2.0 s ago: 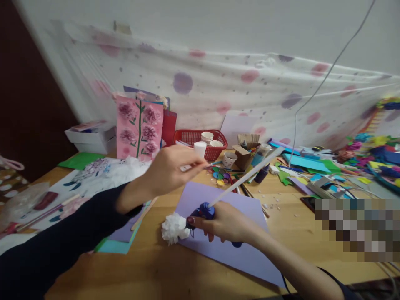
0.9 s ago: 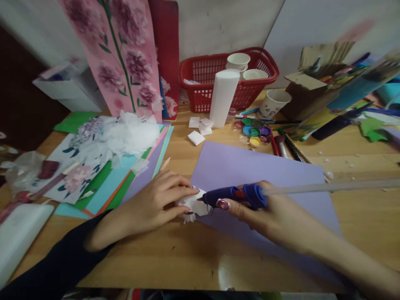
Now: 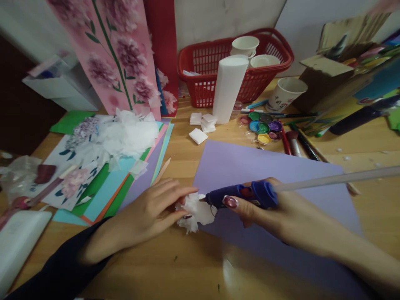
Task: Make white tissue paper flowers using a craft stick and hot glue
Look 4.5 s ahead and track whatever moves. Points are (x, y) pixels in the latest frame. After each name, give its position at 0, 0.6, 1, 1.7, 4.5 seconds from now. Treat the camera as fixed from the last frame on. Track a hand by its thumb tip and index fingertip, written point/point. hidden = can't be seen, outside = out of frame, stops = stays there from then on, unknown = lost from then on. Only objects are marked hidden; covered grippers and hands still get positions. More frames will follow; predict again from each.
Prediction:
left hand: (187, 209)/(198, 194) (182, 205)/(184, 209) (295, 160)/(308, 176) (218, 169)/(229, 168) (179, 211)/(187, 213)
right hand: (223, 197)/(245, 221) (218, 196)/(238, 215) (216, 199)/(238, 218) (216, 208)/(241, 228) unknown

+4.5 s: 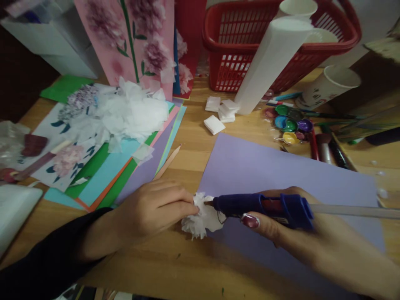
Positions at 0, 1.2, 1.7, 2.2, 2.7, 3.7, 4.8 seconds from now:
blue hot glue gun: hidden (284, 252) (291, 267) (287, 253) (286, 258) (273, 261) (269, 278)
white tissue paper flower: (202, 215) (201, 245) (201, 245) (204, 236) (204, 221) (205, 203) (205, 202)
left hand: (190, 210)/(198, 213) (273, 228)/(284, 216) unknown

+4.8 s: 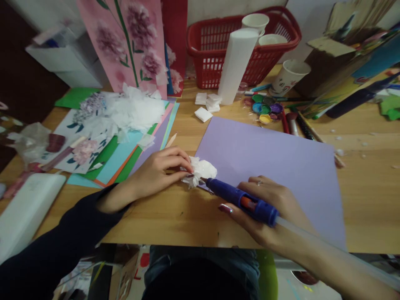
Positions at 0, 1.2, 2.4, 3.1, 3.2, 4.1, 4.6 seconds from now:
blue hot glue gun: (245, 202) (240, 206) (259, 194) (284, 194) (356, 187) outside outside
left hand: (189, 171)/(192, 173) (190, 172)/(192, 174) (175, 151)/(177, 150) (173, 151)/(175, 152) (171, 151)/(174, 148) (156, 154)/(154, 161) (144, 172)/(154, 158)
right hand: (220, 204)/(245, 213) (218, 207)/(241, 214) (234, 195)/(252, 207) (260, 190)/(263, 206) (325, 164)/(305, 183) unknown

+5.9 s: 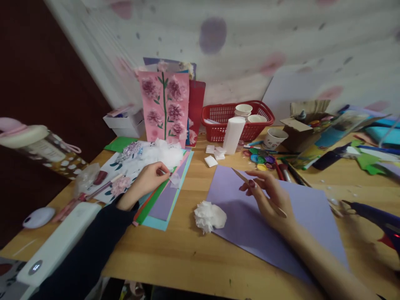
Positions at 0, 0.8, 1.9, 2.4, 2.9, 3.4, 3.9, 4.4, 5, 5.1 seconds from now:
pointed wooden craft stick: (259, 192) (260, 189) (266, 190) (262, 196) (269, 195) (287, 214) (275, 230) (273, 229) stops
small white tissue square: (174, 178) (218, 183) (224, 189) (223, 197) (216, 188) (216, 232) (220, 236) (220, 235) stops
left hand: (170, 174)/(169, 175) (215, 179)/(212, 165) (221, 193)/(222, 169) (223, 196)/(226, 171) (219, 194)/(213, 168) (206, 232)/(210, 212) (208, 233)/(228, 231) (209, 232)/(226, 233) (208, 230)/(226, 222) (208, 230)/(222, 222)
right hand: (249, 183)/(245, 175) (259, 174)/(247, 185) (269, 172)/(257, 189) (261, 177)/(250, 195) (273, 176)/(256, 194) (293, 188)/(267, 214) (264, 207)/(251, 231) (261, 208)/(249, 233) (262, 205)/(249, 229) (263, 205)/(249, 229)

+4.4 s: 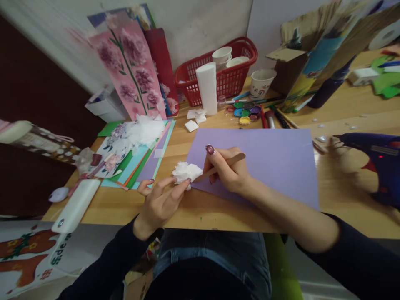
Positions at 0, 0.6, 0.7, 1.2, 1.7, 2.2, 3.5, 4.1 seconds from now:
pointed wooden craft stick: (220, 167) (220, 167) (220, 167) (221, 165) (221, 165) (222, 162) (209, 172) (214, 170)
left hand: (181, 185)/(190, 181) (181, 183)/(190, 172) (180, 184)/(187, 173) (185, 185)/(189, 186) (186, 184)/(189, 185) (184, 177)/(187, 177) (175, 180)/(180, 182) (168, 178)/(172, 178)
right hand: (206, 148)/(207, 177) (208, 146)/(207, 174) (208, 146)/(207, 173) (209, 145)/(209, 173) (209, 144)/(208, 172) (212, 140)/(210, 168) (199, 157)/(198, 178) (203, 152)/(204, 178)

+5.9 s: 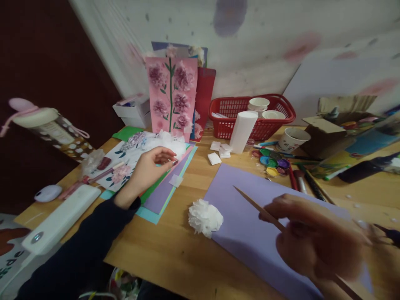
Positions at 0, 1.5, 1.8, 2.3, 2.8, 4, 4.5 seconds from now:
pointed wooden craft stick: (288, 233) (259, 199) (266, 198) (259, 202) (260, 205) (271, 220) (253, 235)
small white tissue square: (176, 180) (210, 187) (212, 187) (212, 192) (209, 192) (212, 238) (212, 236)
left hand: (177, 164)/(174, 159) (211, 184)/(210, 175) (208, 188)/(208, 172) (212, 196)/(211, 176) (210, 195)/(206, 174) (202, 229)/(206, 201) (199, 231)/(211, 213)
right hand: (277, 220)/(262, 216) (262, 179)/(245, 185) (267, 178)/(252, 183) (260, 180)/(245, 187) (261, 184)/(246, 189) (267, 192)/(250, 201) (238, 214)/(226, 214)

